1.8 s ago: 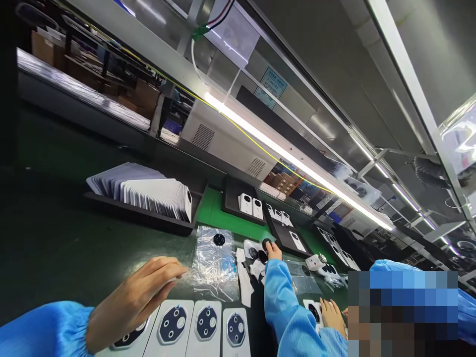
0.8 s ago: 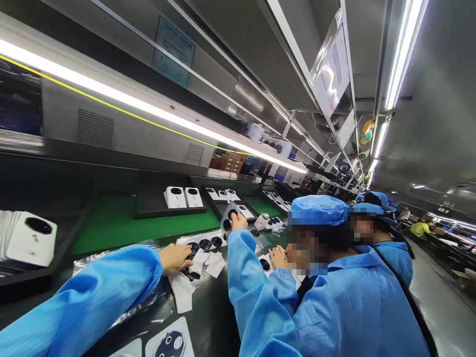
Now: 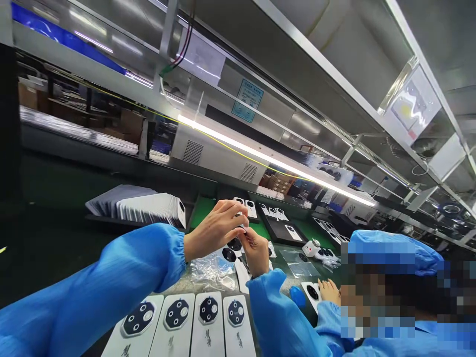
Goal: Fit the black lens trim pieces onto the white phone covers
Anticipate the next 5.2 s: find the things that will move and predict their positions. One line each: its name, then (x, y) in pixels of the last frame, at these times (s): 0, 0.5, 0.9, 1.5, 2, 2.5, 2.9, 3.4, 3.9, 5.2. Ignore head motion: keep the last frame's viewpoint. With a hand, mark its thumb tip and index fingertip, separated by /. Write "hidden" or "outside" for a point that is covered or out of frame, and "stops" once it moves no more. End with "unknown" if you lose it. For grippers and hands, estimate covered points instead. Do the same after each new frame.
clear plastic sheet with six black lens discs: (233, 250) (225, 259) (218, 270) (210, 246) (204, 231) (205, 234) (212, 242) (212, 235) (216, 235) (224, 231)
left hand: (244, 226)/(246, 228) (235, 229)/(232, 236) (224, 224)/(225, 231) (208, 214)/(203, 224) (208, 207)/(206, 205) (201, 204)/(203, 209) (202, 235)/(199, 234) (204, 220)/(205, 220) (215, 204)/(213, 210) (212, 206)/(212, 209)
right hand: (238, 230)/(233, 235) (228, 241)/(225, 235) (227, 238)/(223, 221) (225, 226)/(231, 229) (218, 220)/(220, 223) (222, 220)/(223, 222) (229, 219)/(231, 224) (235, 225)/(239, 221) (220, 218)/(219, 224) (232, 220)/(231, 222)

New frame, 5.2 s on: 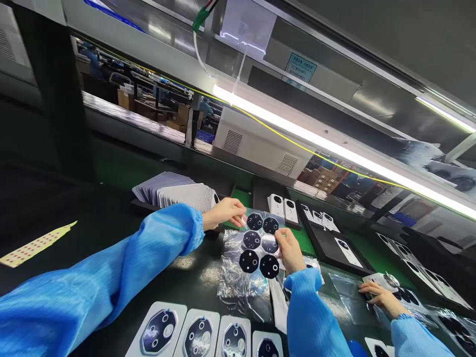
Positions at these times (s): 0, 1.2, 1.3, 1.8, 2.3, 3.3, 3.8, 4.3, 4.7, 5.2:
clear plastic sheet with six black lens discs: (260, 244) (219, 250) stops
left hand: (248, 210)/(248, 213) (221, 219)/(222, 218) (223, 218)/(223, 218) (228, 218)/(228, 219) unknown
right hand: (271, 231)/(269, 233) (233, 231)/(231, 228) (231, 230)/(232, 223) (225, 220)/(220, 219) (225, 215)/(227, 219) (234, 220)/(231, 225) (223, 222)/(222, 224) stops

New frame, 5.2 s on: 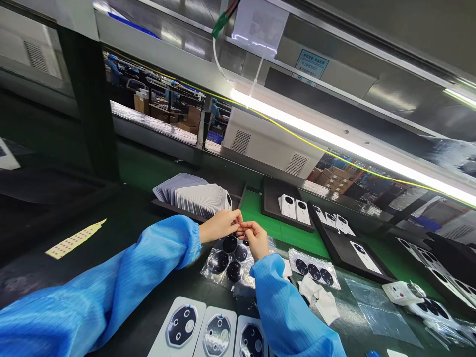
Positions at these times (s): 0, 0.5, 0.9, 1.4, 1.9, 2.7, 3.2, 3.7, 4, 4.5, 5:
clear plastic sheet with six black lens discs: (233, 254) (233, 254) (233, 253) (233, 254) (233, 253) (243, 255) (249, 257) (243, 256) (241, 255) (241, 255) (242, 259)
left hand: (245, 225)/(243, 224) (244, 224)/(241, 225) (243, 224)/(240, 225) (241, 218)/(241, 218) (240, 216)/(239, 216) (246, 219)/(244, 219) (252, 228)/(250, 223) (250, 223)/(249, 218) (248, 222)/(246, 218) (250, 222)/(247, 220) (250, 223)/(249, 216)
right hand: (238, 221)/(236, 223) (237, 222)/(236, 225) (237, 222)/(235, 226) (237, 223)/(235, 226) (238, 242)/(238, 242) (269, 250)/(270, 241) (273, 247)/(274, 240) (245, 231)/(246, 224) (242, 225)/(243, 220) (245, 225)/(245, 221) (243, 244)/(243, 239)

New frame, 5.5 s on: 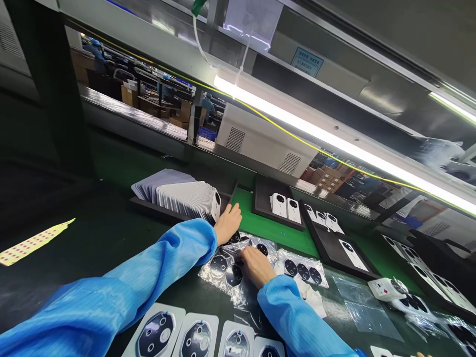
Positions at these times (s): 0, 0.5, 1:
clear protective film: (238, 252) (238, 265) (229, 307)
left hand: (244, 231)/(246, 223) (242, 246)/(245, 239) (229, 272)/(249, 242)
right hand: (238, 258)/(238, 257) (240, 262)/(238, 267) (204, 355)/(208, 338)

